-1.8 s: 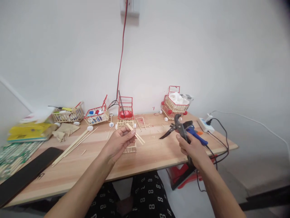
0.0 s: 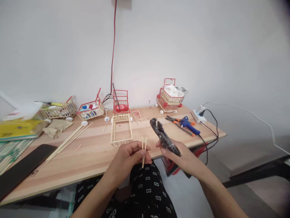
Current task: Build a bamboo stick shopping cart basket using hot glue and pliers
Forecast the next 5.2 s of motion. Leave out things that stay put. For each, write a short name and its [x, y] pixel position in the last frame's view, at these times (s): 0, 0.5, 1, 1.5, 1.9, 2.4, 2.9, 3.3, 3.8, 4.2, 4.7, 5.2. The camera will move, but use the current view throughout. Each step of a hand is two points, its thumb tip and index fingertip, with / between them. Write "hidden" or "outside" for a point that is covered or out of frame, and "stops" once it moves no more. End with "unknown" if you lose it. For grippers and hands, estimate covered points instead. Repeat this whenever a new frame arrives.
black cutting pliers: [165, 140] [159, 144] [158, 146] [155, 148] [156, 139] [169, 136] [167, 140] [165, 139] [167, 144] [162, 139] [162, 143] [157, 143]
bunch of short bamboo sticks: [144, 151] [144, 153] [144, 157] [142, 159] [150, 154] [151, 149] [144, 138] [144, 138] [148, 140] [147, 140] [146, 137] [145, 138]
left hand: [147, 149]/[151, 152] [150, 151]/[154, 151] [150, 155]/[154, 158] [149, 155]/[151, 161] [155, 155]/[153, 164] [147, 145]/[151, 148] [149, 136]/[151, 137] [148, 134]/[149, 136] [153, 136]/[153, 142] [152, 139]/[151, 149] [151, 138]/[148, 150] [149, 140]/[148, 150]
right hand: [162, 149]/[158, 148] [161, 154]/[163, 157] [162, 155]/[164, 157] [160, 156]/[161, 157] [153, 151]/[154, 150] [160, 144]/[162, 147] [155, 142]/[156, 144] [156, 147]/[153, 146] [154, 149]/[154, 148] [152, 147]/[154, 149] [149, 147]/[150, 152] [150, 150]/[150, 155]

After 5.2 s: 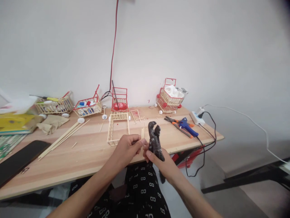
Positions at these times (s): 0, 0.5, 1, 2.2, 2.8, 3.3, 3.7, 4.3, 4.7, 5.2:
black cutting pliers: [155, 144] [160, 150] [159, 150] [159, 151] [158, 154] [160, 152] [162, 148] [165, 141] [161, 141] [156, 138]
bunch of short bamboo sticks: [143, 138] [141, 155] [140, 157] [141, 157] [144, 152] [148, 150] [147, 152] [154, 140] [151, 140] [146, 139]
left hand: [147, 140]/[145, 151] [150, 153]/[147, 163] [151, 155]/[148, 165] [147, 156]/[140, 164] [147, 156]/[138, 166] [150, 153]/[141, 161] [151, 152]/[142, 157] [154, 145]/[153, 153] [153, 145]/[153, 149] [149, 142]/[149, 145]
right hand: [147, 151]/[147, 155] [163, 158]/[162, 169] [161, 156]/[163, 169] [158, 159]/[164, 165] [158, 164]/[167, 166] [160, 160]/[168, 164] [162, 156]/[170, 162] [164, 148]/[174, 156] [161, 147]/[170, 155] [156, 143]/[169, 149]

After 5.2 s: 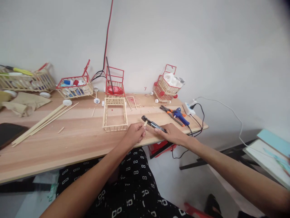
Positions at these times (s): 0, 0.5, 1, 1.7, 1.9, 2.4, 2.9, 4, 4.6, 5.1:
black cutting pliers: [154, 125] [153, 125] [151, 124] [151, 124] [151, 123] [152, 125] [155, 125] [160, 130] [159, 124] [160, 125]
left hand: [147, 128]/[147, 131] [147, 128]/[146, 131] [144, 129]/[147, 129] [146, 127]/[147, 129] [145, 126]/[145, 128] [144, 127]/[145, 129] [144, 128]/[146, 130] [141, 121]/[143, 121] [148, 124]/[147, 121] [150, 126]/[150, 128]
right hand: [154, 130]/[165, 136] [154, 129]/[164, 136] [153, 129]/[161, 136] [153, 129]/[163, 137] [153, 128]/[163, 136] [154, 129]/[162, 138] [156, 128]/[164, 140] [160, 126]/[164, 142] [161, 127]/[167, 139] [160, 131]/[171, 136]

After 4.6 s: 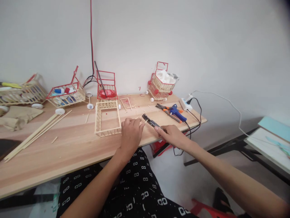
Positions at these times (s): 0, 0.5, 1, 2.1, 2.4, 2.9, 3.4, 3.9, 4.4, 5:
black cutting pliers: [153, 124] [154, 125] [152, 124] [157, 118] [159, 118] [163, 117] [166, 118] [170, 118] [158, 124] [156, 126]
bunch of short bamboo sticks: [144, 124] [143, 124] [141, 124] [139, 117] [139, 117] [140, 119] [147, 125] [149, 129] [141, 125] [140, 125]
left hand: [142, 125]/[142, 122] [143, 127]/[145, 129] [141, 126]/[143, 129] [135, 123]/[139, 120] [132, 121]/[135, 122] [133, 121]/[137, 122] [153, 124]/[152, 126] [154, 127]/[154, 129] [145, 122]/[149, 123] [145, 120]/[148, 121]
right hand: [155, 127]/[163, 138] [154, 131]/[166, 135] [151, 129]/[161, 135] [156, 116]/[158, 129] [159, 116]/[158, 129] [163, 113]/[159, 128] [166, 116]/[160, 128] [165, 118]/[157, 125] [162, 123]/[150, 137] [160, 125]/[151, 141]

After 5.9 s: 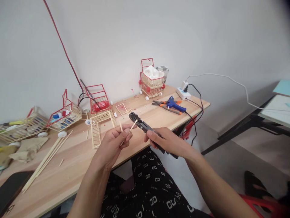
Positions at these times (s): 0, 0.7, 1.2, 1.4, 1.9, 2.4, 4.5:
black cutting pliers: [145, 128] [143, 125] [136, 121] [135, 120] [132, 118] [129, 112] [140, 114]
bunch of short bamboo sticks: [129, 131] [130, 126] [123, 123] [122, 121] [119, 118] [116, 113] [78, 147]
left hand: [132, 128]/[137, 127] [133, 126]/[136, 125] [127, 123]/[128, 123] [125, 121]/[125, 122] [123, 119]/[121, 123] [119, 114]/[117, 120] [81, 147]/[84, 143]
right hand: [146, 131]/[147, 143] [144, 130]/[156, 136] [137, 126]/[149, 133] [135, 125]/[146, 132] [132, 123]/[141, 130] [129, 118]/[139, 125] [141, 111]/[137, 122]

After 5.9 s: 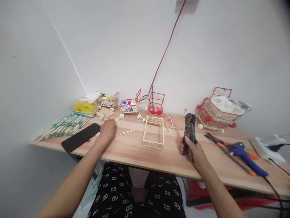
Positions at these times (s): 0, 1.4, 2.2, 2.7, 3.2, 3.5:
black cutting pliers: [190, 133] [189, 133] [190, 133] [191, 134] [192, 135] [193, 139]
long bamboo stick: [115, 125] [123, 120] [115, 119] [114, 117] [107, 117] [133, 131]
left hand: [113, 125]/[115, 126] [122, 123]/[124, 124] [121, 125]/[121, 125] [120, 125]/[120, 125] [119, 123]/[118, 122] [145, 151]/[143, 148]
right hand: [185, 138]/[181, 142] [185, 138]/[181, 142] [184, 137]/[181, 141] [185, 138]/[182, 142] [185, 139]/[184, 145] [183, 147]/[179, 148]

